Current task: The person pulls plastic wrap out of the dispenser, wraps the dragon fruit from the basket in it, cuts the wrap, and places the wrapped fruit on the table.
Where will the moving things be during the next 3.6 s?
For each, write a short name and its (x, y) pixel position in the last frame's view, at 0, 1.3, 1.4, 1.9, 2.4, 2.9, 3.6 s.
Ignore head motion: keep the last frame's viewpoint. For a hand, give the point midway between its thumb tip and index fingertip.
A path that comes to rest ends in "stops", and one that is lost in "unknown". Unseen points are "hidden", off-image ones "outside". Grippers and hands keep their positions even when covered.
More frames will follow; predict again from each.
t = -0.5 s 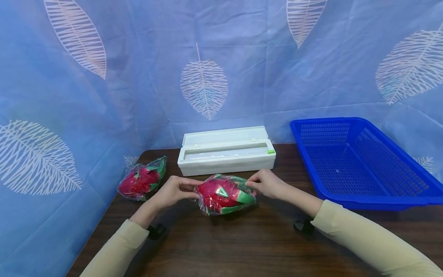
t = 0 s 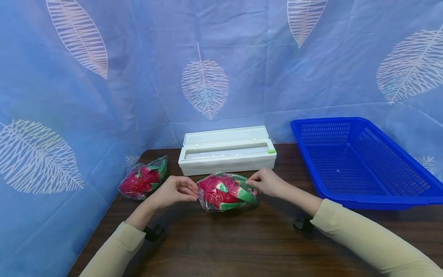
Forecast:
left hand: (202, 194) (216, 185) (217, 187) (218, 189) (220, 185) (220, 180) unknown

